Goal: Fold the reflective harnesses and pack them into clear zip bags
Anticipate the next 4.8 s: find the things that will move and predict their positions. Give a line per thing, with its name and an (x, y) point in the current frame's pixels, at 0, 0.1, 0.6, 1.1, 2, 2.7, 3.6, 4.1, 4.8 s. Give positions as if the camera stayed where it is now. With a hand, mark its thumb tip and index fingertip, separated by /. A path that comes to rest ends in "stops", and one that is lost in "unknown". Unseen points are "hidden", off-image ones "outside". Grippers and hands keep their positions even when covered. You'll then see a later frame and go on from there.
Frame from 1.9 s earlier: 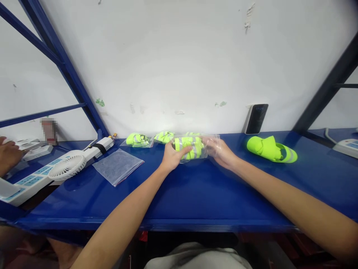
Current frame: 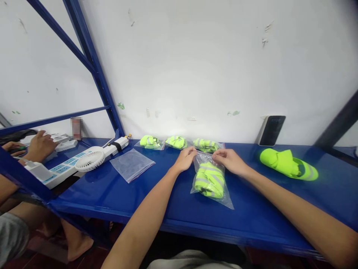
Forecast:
left hand: (196, 152)/(196, 156) (195, 151)/(195, 155) (203, 154)/(200, 157) (205, 155)/(203, 158) (207, 158)/(206, 158) (207, 158)/(206, 158) (207, 159)/(207, 159) (210, 159)/(208, 161) (201, 155)/(199, 158)

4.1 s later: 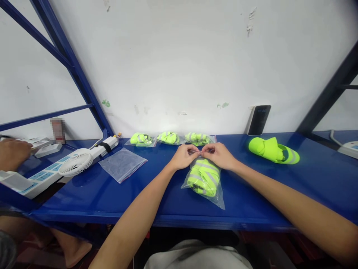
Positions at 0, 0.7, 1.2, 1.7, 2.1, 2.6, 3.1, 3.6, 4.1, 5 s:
clear zip bag with folded neon harness: (204, 178) (202, 176) (200, 172) (199, 170) (196, 171) (190, 161) (230, 127) (225, 134) stops
neon yellow reflective harness: (273, 151) (273, 151) (273, 151) (273, 151) (273, 151) (273, 151) (273, 151) (273, 151) (248, 157) (201, 160)
left hand: (201, 153)/(200, 155) (192, 150)/(191, 152) (186, 148)/(184, 152) (185, 149)/(180, 154) (183, 148)/(182, 151) (177, 137)/(178, 137) (181, 142)/(181, 135) (184, 150)/(185, 152) (188, 153)/(189, 156) (190, 147)/(192, 146)
right hand: (202, 154)/(201, 156) (204, 152)/(205, 156) (207, 148)/(209, 152) (206, 150)/(210, 153) (203, 152)/(211, 155) (196, 161)/(202, 167) (233, 129)/(229, 132) (225, 133)/(228, 133) (218, 147)/(225, 149) (207, 142)/(200, 139)

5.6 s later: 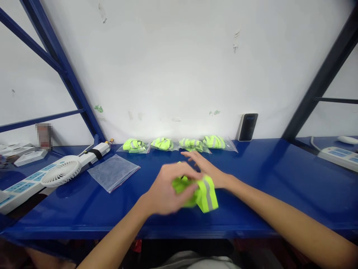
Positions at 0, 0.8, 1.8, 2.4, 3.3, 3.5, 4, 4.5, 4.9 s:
neon yellow reflective harness: (196, 191) (186, 197) (199, 188) (203, 195) (199, 198) (202, 201) (203, 203) (202, 199) (204, 199)
left hand: (197, 188)/(200, 187) (196, 247)/(184, 220) (183, 141)/(183, 140) unknown
right hand: (187, 175)/(180, 156) (190, 168)/(185, 163) (200, 149)/(194, 145) (198, 145)/(196, 146) (195, 151)/(191, 144) unknown

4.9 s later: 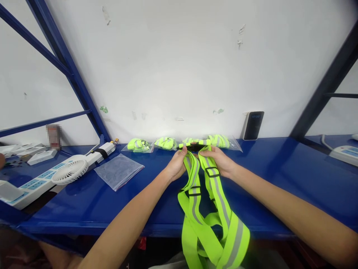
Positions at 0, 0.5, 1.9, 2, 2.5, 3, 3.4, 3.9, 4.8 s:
left hand: (186, 145)/(196, 144) (193, 156)/(188, 136) (194, 166)/(199, 145) (193, 168)/(199, 148) (195, 156)/(191, 150) (193, 152)/(189, 146) (195, 152)/(195, 151) (193, 154)/(189, 145) (193, 152)/(187, 141)

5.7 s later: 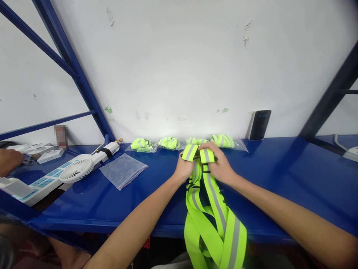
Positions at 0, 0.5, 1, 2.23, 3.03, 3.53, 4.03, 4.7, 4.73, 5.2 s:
left hand: (199, 157)/(200, 151) (196, 159)/(196, 152) (206, 155)/(205, 153) (192, 154)/(192, 153) (195, 152)/(198, 150) (192, 154)/(197, 151) (199, 152)/(193, 140) (197, 149)/(190, 140) (198, 151)/(189, 139) (207, 155)/(197, 143)
right hand: (208, 160)/(199, 151) (203, 164)/(196, 155) (201, 154)/(205, 150) (209, 159)/(200, 145) (205, 153)/(207, 147) (209, 144)/(204, 147) (209, 143)/(210, 140) (213, 145)/(213, 141) stops

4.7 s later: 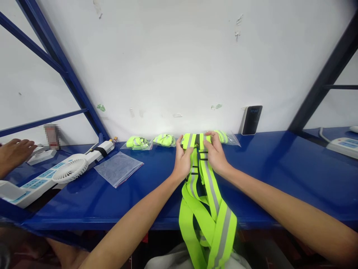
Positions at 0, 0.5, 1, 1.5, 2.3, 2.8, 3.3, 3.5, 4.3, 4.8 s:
neon yellow reflective harness: (204, 190) (204, 190) (204, 189) (204, 188) (203, 187) (203, 190) (200, 189) (201, 189) (198, 181) (198, 175)
left hand: (192, 147)/(183, 135) (201, 151)/(191, 139) (194, 143)/(194, 141) (191, 143)/(182, 132) (187, 140)/(192, 142) (194, 148)/(193, 142) (192, 150)/(190, 142) (189, 146)/(189, 144) (189, 153)/(185, 132) (195, 149)/(195, 144)
right hand: (206, 141)/(206, 136) (206, 140)/(207, 135) (209, 141)/(208, 133) (203, 142)/(201, 131) (202, 141)/(203, 132) (198, 143)/(195, 138) (198, 150)/(194, 141) (197, 152)/(193, 144) (195, 152)/(194, 144) (199, 145)/(200, 135)

